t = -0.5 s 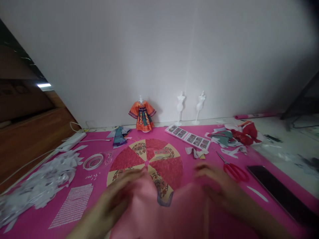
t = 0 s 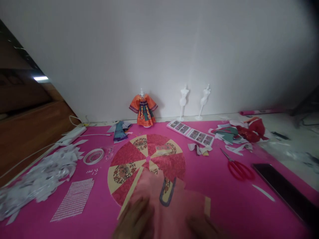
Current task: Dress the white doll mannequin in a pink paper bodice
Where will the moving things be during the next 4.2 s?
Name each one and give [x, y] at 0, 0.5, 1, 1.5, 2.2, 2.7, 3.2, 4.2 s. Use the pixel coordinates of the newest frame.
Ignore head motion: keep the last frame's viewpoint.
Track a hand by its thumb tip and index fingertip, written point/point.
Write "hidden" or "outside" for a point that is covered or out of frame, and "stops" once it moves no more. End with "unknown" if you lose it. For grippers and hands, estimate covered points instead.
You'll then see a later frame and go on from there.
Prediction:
pink paper bodice: [167, 206] [169, 217] [165, 215] [163, 209] [163, 211] [163, 210] [165, 207] [165, 212]
left hand: [147, 229]/[153, 213] [150, 237]/[151, 234] [156, 188]/[159, 187] [161, 184]/[162, 179] [160, 177]/[160, 173] [161, 181]/[161, 174] [162, 180]/[162, 175] [160, 180]/[162, 177]

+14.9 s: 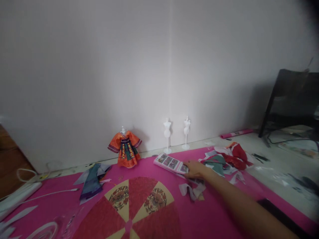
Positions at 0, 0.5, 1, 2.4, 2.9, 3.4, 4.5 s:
folded instruction sheet: [175, 167] [175, 164] [176, 149] hidden outside outside [55, 188]
right hand: [185, 174]/[184, 167] [184, 166]/[187, 164] [189, 152]/[192, 151] unknown

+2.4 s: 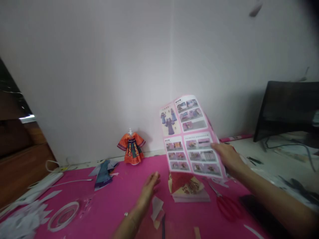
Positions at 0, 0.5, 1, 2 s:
folded instruction sheet: hidden [172, 219] [156, 237] [99, 162]
left hand: [157, 172]/[159, 173] [120, 224]/[128, 208] outside/[93, 231] unknown

